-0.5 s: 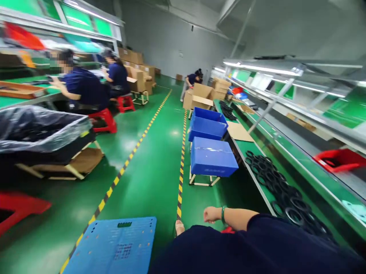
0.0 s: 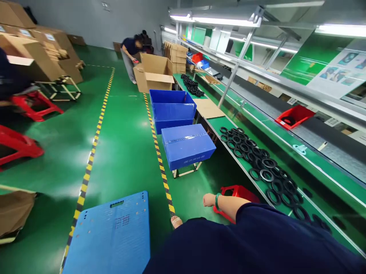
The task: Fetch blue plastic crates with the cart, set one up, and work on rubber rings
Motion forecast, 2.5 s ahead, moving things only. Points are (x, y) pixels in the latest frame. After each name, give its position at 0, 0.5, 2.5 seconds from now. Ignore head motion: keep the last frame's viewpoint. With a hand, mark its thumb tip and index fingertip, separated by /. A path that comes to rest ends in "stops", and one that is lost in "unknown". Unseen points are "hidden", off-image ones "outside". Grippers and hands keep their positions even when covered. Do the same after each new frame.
blue platform cart: hidden (107, 203) (88, 100)
right hand: (203, 206)/(204, 206) (134, 219)/(130, 204) (114, 97)/(114, 100)

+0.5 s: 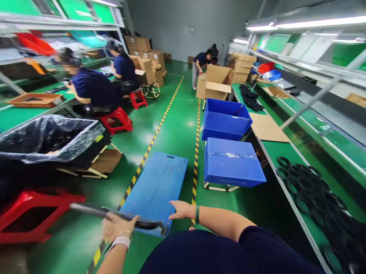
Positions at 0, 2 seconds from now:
blue platform cart: (156, 190) (165, 101)
left hand: (135, 213)/(119, 206) (160, 103)/(159, 103)
right hand: (170, 221)/(170, 203) (181, 101)/(180, 104)

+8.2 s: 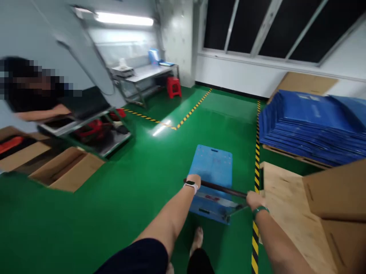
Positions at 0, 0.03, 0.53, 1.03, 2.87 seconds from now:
blue platform cart: (210, 181) (211, 177) (217, 130) (221, 105) (255, 78)
left hand: (201, 184)/(198, 183) (202, 179)/(199, 178) (208, 130)/(205, 130) (213, 102)/(212, 103) (253, 73)/(251, 76)

